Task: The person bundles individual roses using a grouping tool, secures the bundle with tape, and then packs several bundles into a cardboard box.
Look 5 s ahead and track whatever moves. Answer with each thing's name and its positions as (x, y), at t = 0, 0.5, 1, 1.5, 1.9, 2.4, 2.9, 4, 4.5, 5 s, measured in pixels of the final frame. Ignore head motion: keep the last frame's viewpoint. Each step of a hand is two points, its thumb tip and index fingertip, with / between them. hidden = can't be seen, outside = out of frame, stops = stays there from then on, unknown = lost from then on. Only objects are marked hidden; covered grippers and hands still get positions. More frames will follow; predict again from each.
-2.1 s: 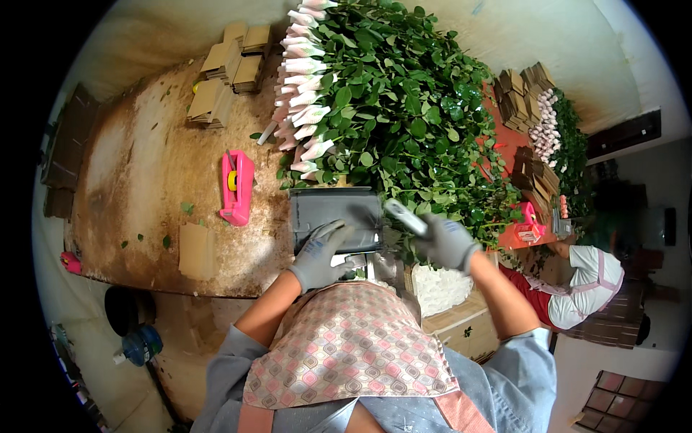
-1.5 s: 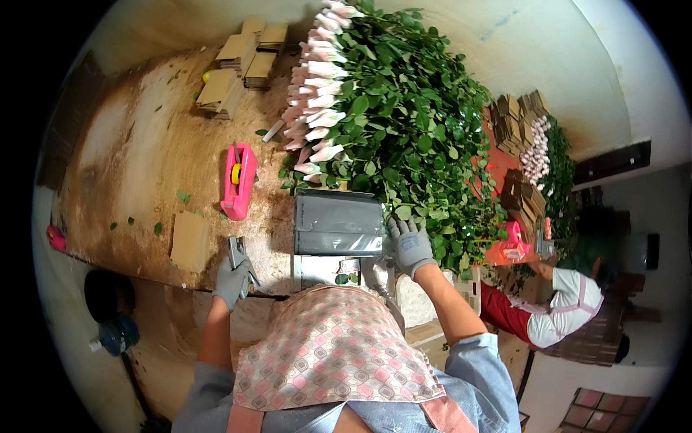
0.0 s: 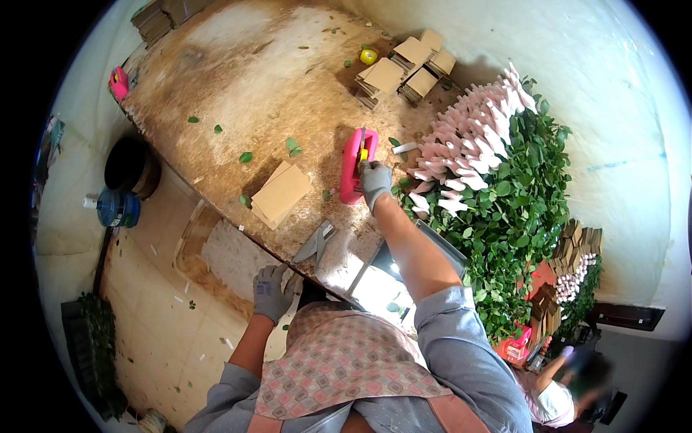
rose bundle in dark wrap: (441, 254) (441, 254) (441, 254) (441, 254) (441, 254) (441, 254) (441, 254) (441, 254) (444, 279) (456, 291)
left hand: (293, 281)/(287, 266) (310, 325)/(313, 319) (331, 319)/(333, 317) (337, 309)/(336, 310) (330, 309)/(332, 304) (327, 232)/(327, 239) (340, 203)/(330, 204) (446, 269)/(456, 256) (392, 283)/(432, 260) (394, 279)/(431, 255)
right hand: (366, 162)/(370, 166) (326, 214)/(319, 218) (445, 266)/(437, 269) (441, 281)/(442, 275) (380, 185)/(380, 179) (354, 222)/(356, 221) (358, 277)/(353, 282) (428, 312)/(413, 316) (409, 296)/(406, 293) (412, 299)/(409, 303)

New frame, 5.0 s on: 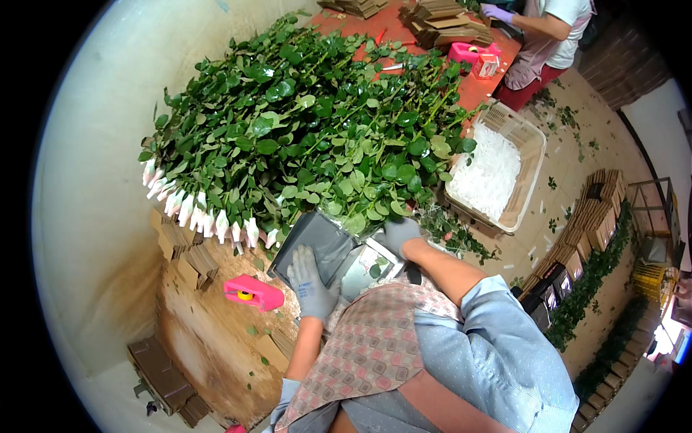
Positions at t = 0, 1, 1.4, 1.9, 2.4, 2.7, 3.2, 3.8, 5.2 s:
rose bundle in dark wrap: (330, 238) (323, 222) (325, 248) (543, 236) (559, 322) (567, 320) (615, 300) (589, 311) hidden
left hand: (335, 281)/(305, 250) (285, 289)/(287, 277) (273, 360)/(244, 324) (424, 234)/(452, 200) (570, 320)/(577, 286) (582, 325)/(588, 286) (633, 295)/(634, 276) (591, 301)/(593, 284) (440, 324)/(432, 325)
right hand: (380, 236)/(389, 232) (320, 213)/(328, 217) (382, 299)/(377, 266) (556, 264)/(542, 258) (563, 317)/(560, 296) (572, 320)/(571, 299) (604, 305)/(607, 294) (588, 321)/(587, 319) (519, 302)/(517, 301)

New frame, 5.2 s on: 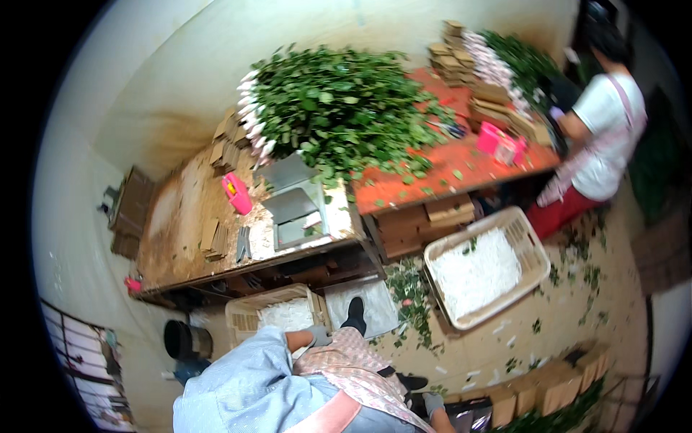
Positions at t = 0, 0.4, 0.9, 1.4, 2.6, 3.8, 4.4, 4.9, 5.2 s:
large corrugated cardboard sheet: hidden hidden hidden hidden (454, 190) (372, 158) (301, 140) (273, 176) (285, 182)
left hand: (332, 339)/(327, 337) (303, 311)/(305, 312) (285, 329)/(288, 330) (264, 280)/(266, 282) (351, 245)/(362, 237) (328, 201)/(339, 176) (297, 216)/(297, 206) (256, 203)/(268, 194) (270, 219)/(273, 202)
right hand: (421, 395)/(421, 395) (390, 271)/(393, 269) (328, 189)/(330, 193) (404, 231)/(410, 239) (516, 208)/(513, 181) (418, 119)/(440, 93) (335, 70)/(331, 64) (292, 146)/(299, 144) (296, 154)/(296, 149)

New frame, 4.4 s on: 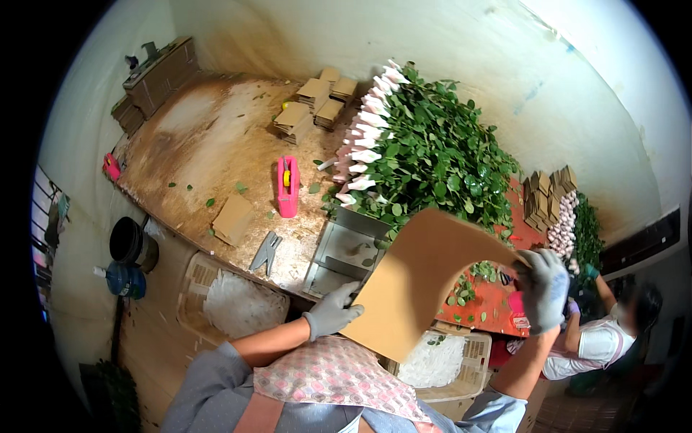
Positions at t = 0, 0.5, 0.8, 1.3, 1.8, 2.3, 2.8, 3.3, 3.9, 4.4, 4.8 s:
large corrugated cardboard sheet: (427, 265) (358, 244) (356, 242) (354, 250) (350, 257) (357, 247) (347, 243) (342, 264) (342, 256) (344, 252) (342, 262)
left hand: (359, 307)/(360, 287) (327, 269)/(344, 266) (320, 269)/(329, 247) (313, 271)/(317, 271) (308, 272)/(314, 272) (314, 272)/(312, 276) (312, 277)/(313, 277) (311, 278)/(315, 273) (299, 245)/(304, 245) (329, 263)/(325, 267) (344, 284)/(342, 278)
right hand: (521, 267)/(524, 257) (396, 227)/(402, 226) (386, 222)/(388, 214) (386, 279)/(384, 274) (392, 304)/(395, 303) (399, 294)/(399, 299) (374, 226)/(377, 202) (341, 259)/(333, 243) (333, 265)/(331, 243) stops

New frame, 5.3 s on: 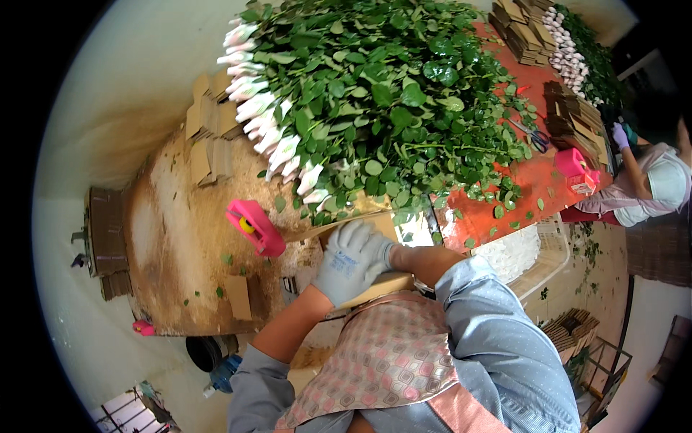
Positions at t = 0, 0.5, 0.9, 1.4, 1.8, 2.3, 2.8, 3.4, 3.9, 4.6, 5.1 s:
large corrugated cardboard sheet: (368, 254) (363, 259) (359, 256) (360, 257) (351, 235) (358, 241) (356, 241) stops
small cardboard divider: hidden hidden hidden hidden hidden (234, 298) (237, 294) (340, 270) (355, 253) (347, 253) (344, 254)
left hand: (375, 263)/(374, 239) (353, 227)/(353, 216) (342, 226)/(337, 219) (334, 230)/(331, 224) (356, 277)/(347, 251) (321, 288)/(309, 272) (255, 303)/(222, 295) (337, 271)/(341, 267) (338, 291)/(341, 274) (334, 293)/(337, 273) (328, 288)/(335, 271)
right hand: (353, 272)/(341, 260) (352, 272)/(335, 252) (351, 267)/(334, 247) (352, 270)/(335, 250) (357, 268)/(338, 247) (361, 267)/(341, 246) (360, 267)/(340, 247) (359, 270)/(335, 244) (359, 244)/(372, 249) (357, 250)/(362, 245) (353, 244)/(356, 240)

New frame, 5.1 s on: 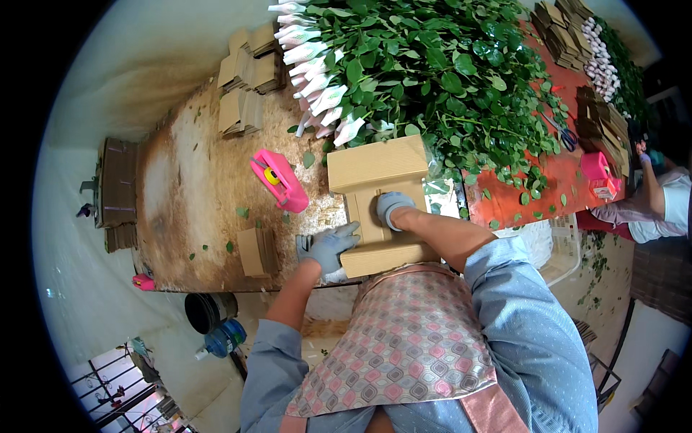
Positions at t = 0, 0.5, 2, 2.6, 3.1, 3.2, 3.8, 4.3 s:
single long-stemmed rose: hidden hidden (402, 194) (422, 202) (415, 231) stops
white mesh bud sleeve: hidden hidden (335, 206) (374, 207) (371, 240) (371, 240) (338, 253) hidden
left hand: (349, 249)/(358, 233) (360, 236)/(368, 221) (369, 235)/(365, 230) (364, 238)/(371, 222) (362, 240)/(358, 234) (366, 243)/(358, 239) (326, 264)/(324, 261) (366, 270)/(364, 241)
right hand: (380, 209)/(382, 206) (377, 212)/(382, 207) (470, 189)/(461, 172) (396, 217)/(394, 203) (385, 236)/(378, 229) (386, 236)/(378, 229) (386, 231)/(375, 226) (382, 237)/(380, 235)

